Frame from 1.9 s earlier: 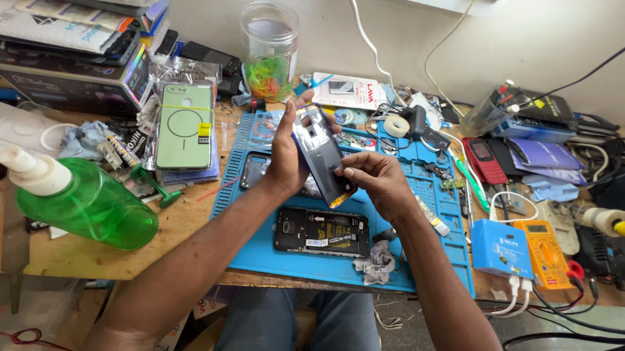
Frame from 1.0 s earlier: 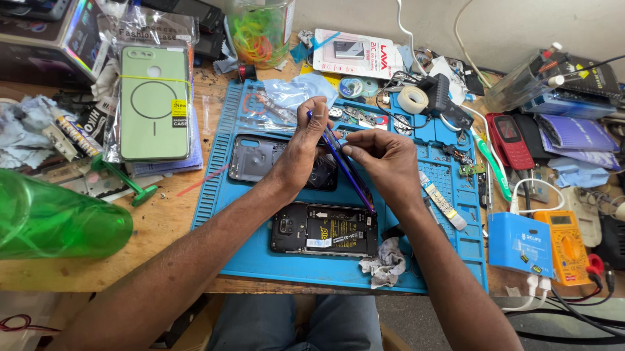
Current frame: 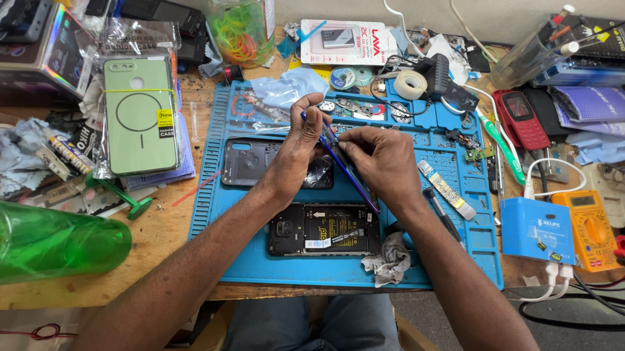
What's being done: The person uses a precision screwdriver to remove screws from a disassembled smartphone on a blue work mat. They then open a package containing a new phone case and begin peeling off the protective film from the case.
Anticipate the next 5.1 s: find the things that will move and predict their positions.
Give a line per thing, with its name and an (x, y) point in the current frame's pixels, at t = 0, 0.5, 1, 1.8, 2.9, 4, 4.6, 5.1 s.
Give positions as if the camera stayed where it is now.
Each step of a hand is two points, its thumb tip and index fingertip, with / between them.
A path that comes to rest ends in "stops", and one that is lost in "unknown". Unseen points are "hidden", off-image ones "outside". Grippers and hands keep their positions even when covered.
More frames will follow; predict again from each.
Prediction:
blue phone back cover with dark inner side: (341, 162) (344, 162) (344, 162) (345, 164) (348, 164) (348, 158) (334, 193) (330, 201)
left hand: (305, 111)/(323, 100) (309, 113)/(326, 101) (308, 114)/(325, 101) (310, 117)/(324, 103) (315, 119)/(328, 105) (312, 114)/(323, 104) (308, 159)/(307, 157) (310, 183)/(301, 186)
right hand: (344, 144)/(342, 135) (343, 144)/(344, 144) (346, 142)/(343, 142) (346, 142)/(346, 140) (348, 141)/(348, 138) (357, 151)/(352, 145) (342, 178)/(334, 174) (337, 187)/(327, 185)

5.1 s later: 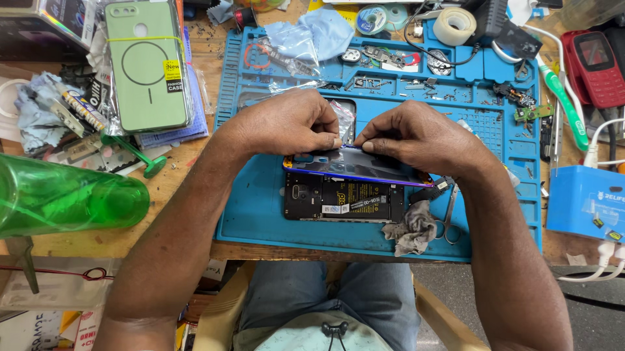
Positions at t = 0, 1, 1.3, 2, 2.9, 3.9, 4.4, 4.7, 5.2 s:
blue phone back cover with dark inner side: (356, 166) (357, 178) (357, 174) (362, 178) (362, 168) (364, 162) (367, 163) (368, 165) (370, 145)
left hand: (336, 145)/(324, 147) (341, 154)/(332, 162) (341, 152)/(333, 157) (344, 153)/(335, 159) (343, 148)/(337, 156) (340, 138)/(345, 144) (345, 135)/(345, 141) (349, 134)/(350, 139) (353, 104)/(362, 108)
right hand: (366, 150)/(355, 147) (354, 157)/(355, 155) (356, 156)/(354, 154) (356, 157)/(356, 155) (371, 148)/(361, 137) (367, 138)/(360, 130) (364, 143)/(355, 135) (355, 142)/(348, 132) (380, 119)/(375, 103)

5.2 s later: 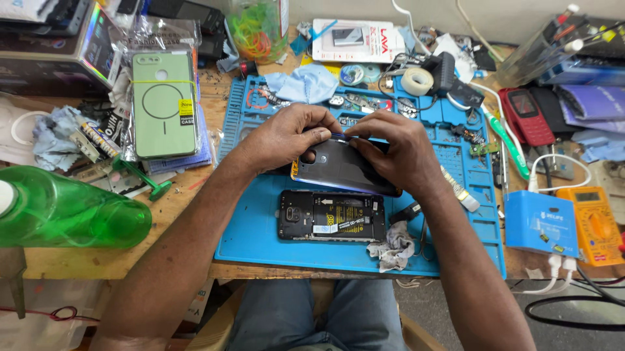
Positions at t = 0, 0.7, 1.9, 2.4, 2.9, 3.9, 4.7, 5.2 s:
blue phone back cover with dark inner side: (348, 167) (356, 163) (361, 160) (363, 162) (360, 166) (359, 173) stops
left hand: (333, 134)/(340, 138) (337, 133)/(341, 133) (340, 124)/(343, 138) (334, 129)/(341, 137) (335, 133)/(342, 145) (337, 140)/(343, 149) stops
right hand: (354, 145)/(350, 132) (350, 145)/(355, 135) (350, 136)/(345, 125) (364, 131)/(362, 126) (365, 135)/(365, 129) (350, 154)/(346, 145) (354, 158)/(350, 151) (351, 158)/(348, 153)

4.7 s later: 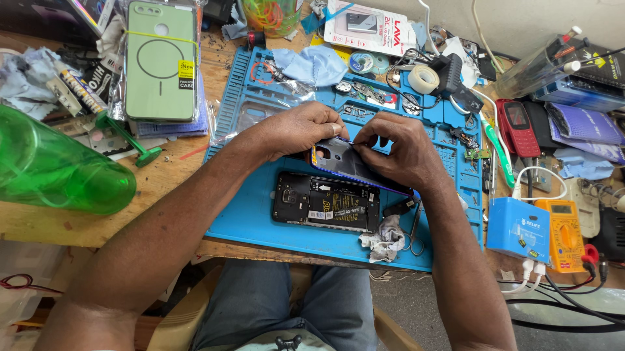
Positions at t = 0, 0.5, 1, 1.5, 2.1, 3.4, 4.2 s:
blue phone back cover with dark inner side: (363, 167) (361, 168) (349, 179) (350, 180) (357, 175) (357, 173) (356, 169)
left hand: (341, 131)/(346, 141) (342, 132)/(346, 142) (338, 148)/(333, 153) (340, 146)/(333, 151) (343, 143)/(337, 151) (343, 140)/(338, 151) (345, 135)/(340, 142)
right hand: (360, 150)/(358, 142) (357, 150)/(356, 144) (355, 157)/(353, 149) (350, 152)/(350, 145) (351, 151)/(353, 146) (356, 157)/(354, 152) (359, 142)/(367, 131)

